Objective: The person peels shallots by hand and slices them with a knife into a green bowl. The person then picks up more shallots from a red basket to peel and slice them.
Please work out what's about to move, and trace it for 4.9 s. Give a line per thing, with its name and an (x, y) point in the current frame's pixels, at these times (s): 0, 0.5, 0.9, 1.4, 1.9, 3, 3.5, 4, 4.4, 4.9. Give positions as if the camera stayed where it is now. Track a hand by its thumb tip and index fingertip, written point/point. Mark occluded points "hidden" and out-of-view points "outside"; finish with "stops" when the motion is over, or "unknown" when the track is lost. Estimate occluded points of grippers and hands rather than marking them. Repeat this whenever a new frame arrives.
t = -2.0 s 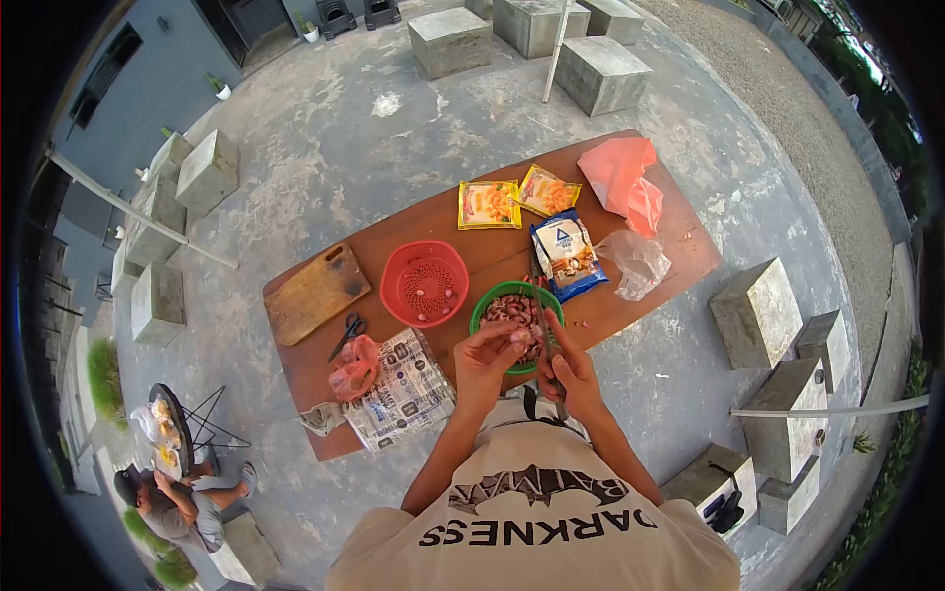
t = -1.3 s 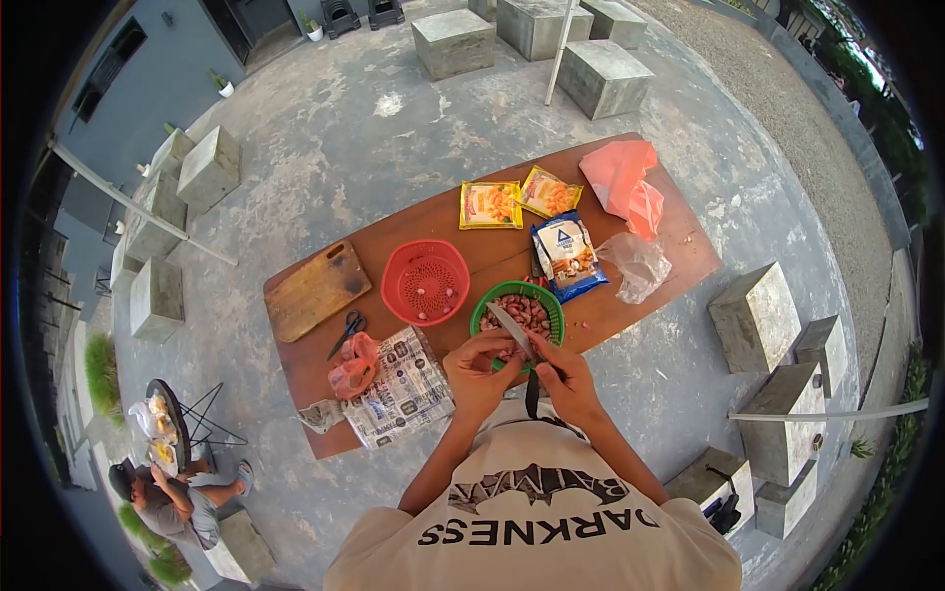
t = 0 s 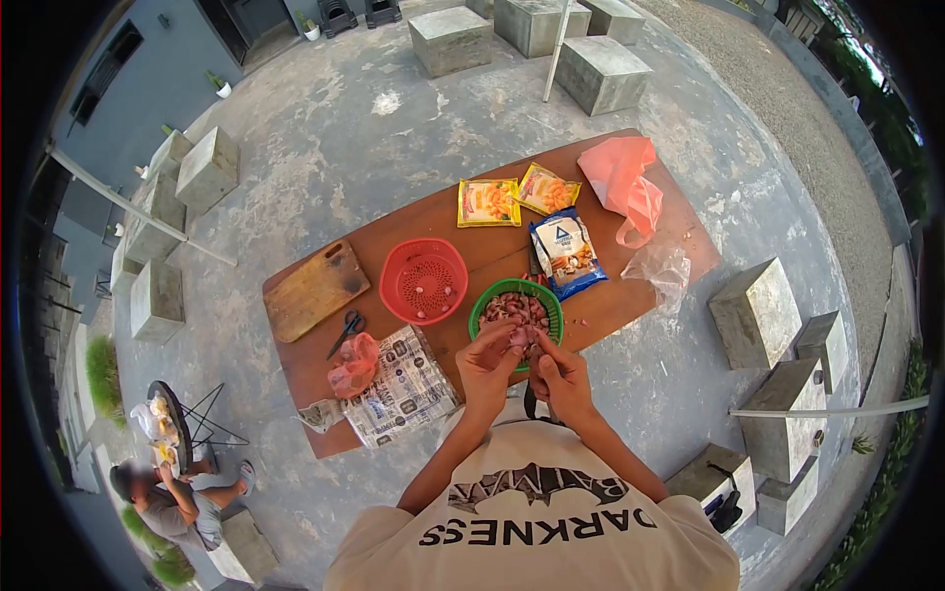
kitchen knife: (533, 340) (539, 336) (501, 332) (540, 333) (547, 318) (559, 334) (636, 411) (635, 431) (667, 371) (630, 308)
small purple shallot: (520, 338) (511, 334) (513, 336) (513, 342) (447, 295) (401, 294) stops
small purple shallot: hidden hidden hidden hidden hidden hidden hidden hidden (532, 326) (553, 331)
left hand: (518, 348)/(512, 326) (498, 338)/(503, 321) (510, 345)/(506, 328) (513, 346)/(509, 330) (449, 299)/(444, 294) (505, 325)/(499, 328) (544, 342)/(500, 296) (541, 317)/(539, 308) (542, 336)/(542, 327) (564, 334)/(557, 328)
right hand: (539, 360)/(530, 331) (550, 350)/(542, 315) (525, 365)/(523, 326) (545, 345)/(532, 321) (550, 329)/(540, 340) (554, 360)/(552, 371) (626, 409)/(618, 413) (619, 437)/(612, 441) (656, 383)/(650, 387) (631, 339)/(631, 345)

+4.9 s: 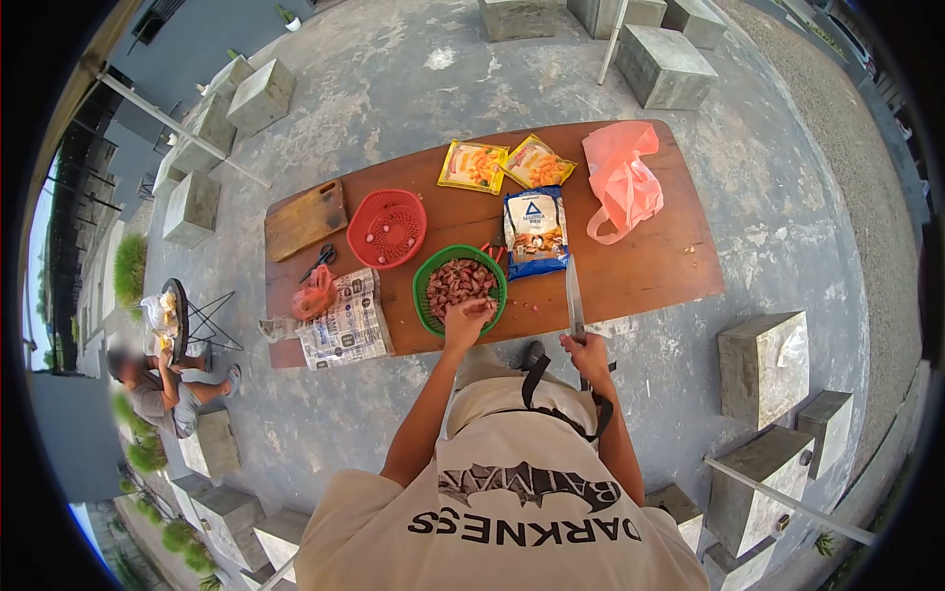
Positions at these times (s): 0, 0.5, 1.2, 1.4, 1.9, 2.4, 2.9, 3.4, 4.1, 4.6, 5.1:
kitchen knife: (574, 306) (481, 292) (460, 279) (450, 282) (448, 289) (446, 286) (453, 284) (461, 283) (458, 279) (428, 289) (426, 287)
small purple shallot: (481, 306) (477, 327) (429, 291) (443, 289) (453, 302) (452, 301) (457, 298) (460, 295) (419, 291) (432, 294) (428, 298)
left hand: (492, 312)/(488, 304) (480, 334)/(477, 322) (426, 295)/(433, 288) (434, 298)/(439, 289) (453, 307)/(457, 296) (451, 306)/(454, 297) (452, 306)/(454, 293) (454, 298)/(455, 288) (412, 298)/(418, 286) (432, 300)/(435, 291) (428, 300)/(426, 291)
right hand: (564, 340)/(566, 348) (487, 329)/(493, 329) (468, 300)/(464, 298) (456, 313)/(459, 289) (465, 324)/(468, 293) (463, 322)/(463, 296) (466, 314)/(461, 293) (477, 312)/(469, 294) (467, 304)/(478, 280) (451, 318)/(448, 288) (446, 317)/(444, 288)

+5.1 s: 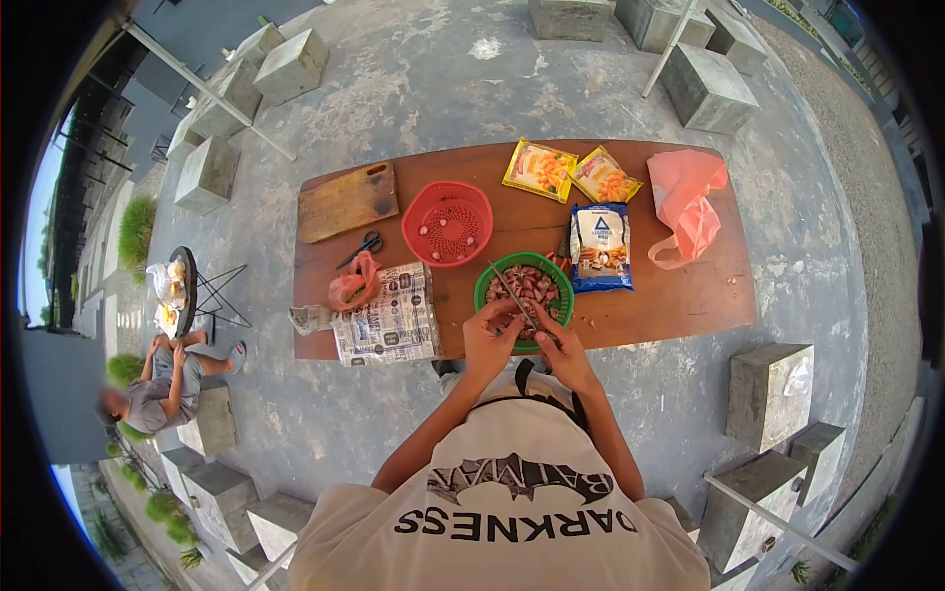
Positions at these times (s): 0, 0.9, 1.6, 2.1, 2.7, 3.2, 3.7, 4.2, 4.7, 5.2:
kitchen knife: (518, 301) (531, 292) (545, 285) (530, 294) (511, 301) (514, 304) (532, 310) (524, 308) (530, 306) (535, 303)
right hand: (538, 335)/(537, 304) (547, 326)/(538, 304) (553, 320)/(547, 301) (546, 324)/(547, 298) (533, 337)/(532, 306) (536, 340)/(535, 308) (547, 342)/(542, 314) (542, 344)/(541, 310) (543, 339)/(542, 309) (550, 338)/(545, 310)

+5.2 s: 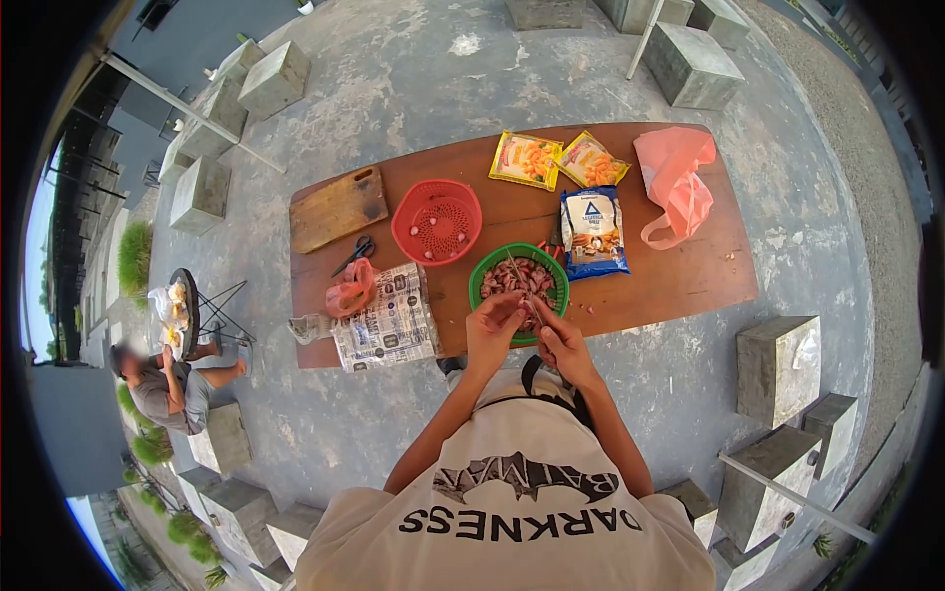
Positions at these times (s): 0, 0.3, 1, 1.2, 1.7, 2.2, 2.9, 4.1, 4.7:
kitchen knife: (526, 294) (524, 300) (530, 295) (530, 295) (514, 310) (512, 305) (544, 286) (565, 293) (577, 292)
small purple shallot: (524, 301) (523, 307) (528, 306) (527, 310) (514, 310) (514, 313) (459, 259) (428, 245) (428, 245)
left hand: (521, 313)/(518, 296) (519, 316)/(515, 301) (529, 316)/(528, 300) (528, 319)/(527, 304) (517, 315)/(520, 301) (515, 316)/(521, 307) (467, 260)/(468, 255) (508, 318)/(510, 308) (522, 297)/(514, 291)
right hand: (543, 328)/(536, 300) (536, 336)/(530, 306) (547, 330)/(538, 307) (546, 330)/(537, 307) (537, 341)/(533, 307) (536, 343)/(531, 315) (555, 311)/(549, 296) (556, 328)/(553, 318) (568, 325)/(564, 320)

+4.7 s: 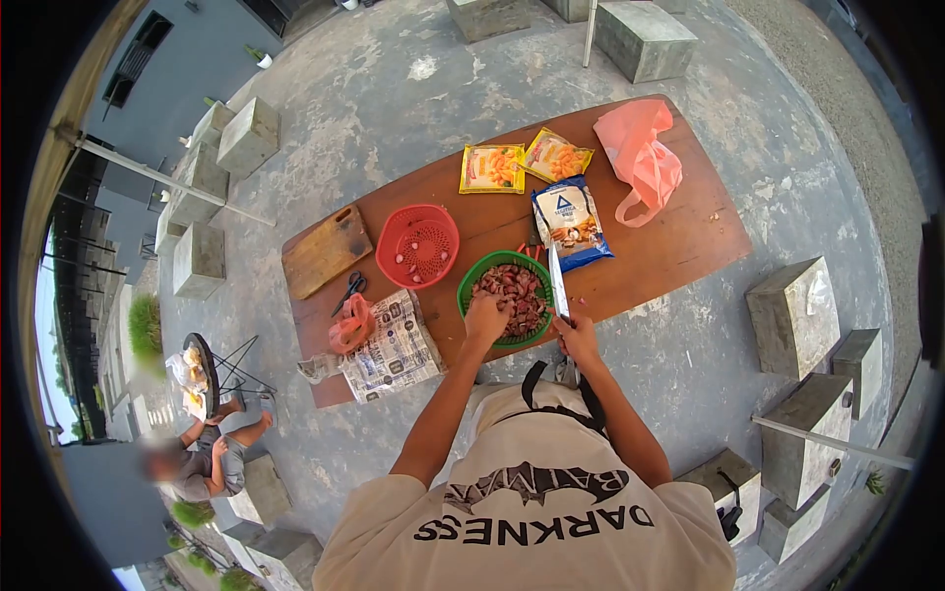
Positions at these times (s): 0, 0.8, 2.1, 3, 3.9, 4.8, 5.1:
kitchen knife: (558, 285) (574, 305) (484, 312) (500, 289) (526, 292) (507, 306) (495, 309)
small purple shallot: (501, 303) (518, 304) (491, 323) (508, 307) (491, 303) (505, 313) (498, 311)
left hand: (507, 301)/(500, 297) (527, 304)/(524, 297) (494, 327)/(494, 315) (510, 314)/(509, 301) (484, 309)/(489, 294) (505, 320)/(496, 301) (501, 323)/(499, 308)
right hand: (555, 319)/(552, 315) (571, 343)/(570, 336) (513, 339)/(505, 306) (522, 323)/(515, 298) (537, 312)/(527, 294) (520, 330)/(514, 302) (519, 338)/(509, 307)

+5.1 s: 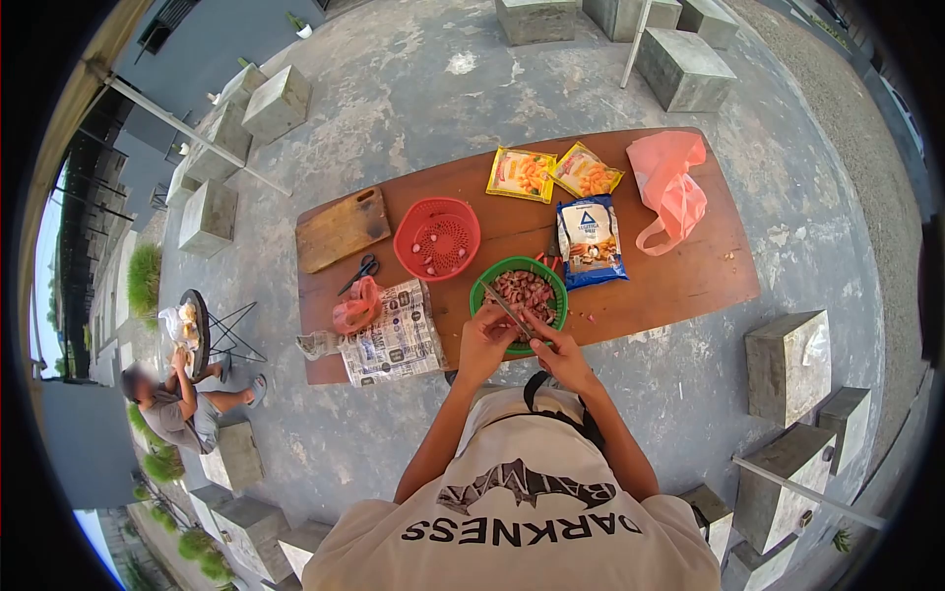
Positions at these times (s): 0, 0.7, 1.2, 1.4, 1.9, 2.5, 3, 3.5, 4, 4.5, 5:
kitchen knife: (512, 313) (520, 303) (526, 307) (525, 308) (531, 302) (556, 300) (534, 315) (549, 296) (543, 302) (538, 291) (545, 306)
small purple shallot: (515, 316) (520, 309) (523, 309) (519, 312) (529, 308) (526, 311) (531, 321) (537, 308) (523, 304) (520, 309) (515, 315)
left hand: (516, 328)/(517, 312) (521, 319)/(517, 298) (523, 318)/(517, 300) (520, 324)/(518, 311) (526, 321)/(524, 300) (527, 323)/(524, 305) (530, 329)/(526, 315) (528, 316)/(532, 304) (514, 309)/(520, 296) (507, 309)/(512, 304) (507, 312)/(512, 309)
right hand: (532, 346)/(527, 314) (537, 336)/(531, 311) (538, 332)/(530, 306) (535, 337)/(527, 309) (546, 334)/(537, 309) (559, 324)/(557, 298) (544, 341)/(535, 315) (558, 321)/(552, 299) (546, 328)/(546, 296) (550, 327)/(550, 300) (554, 322)/(555, 321)

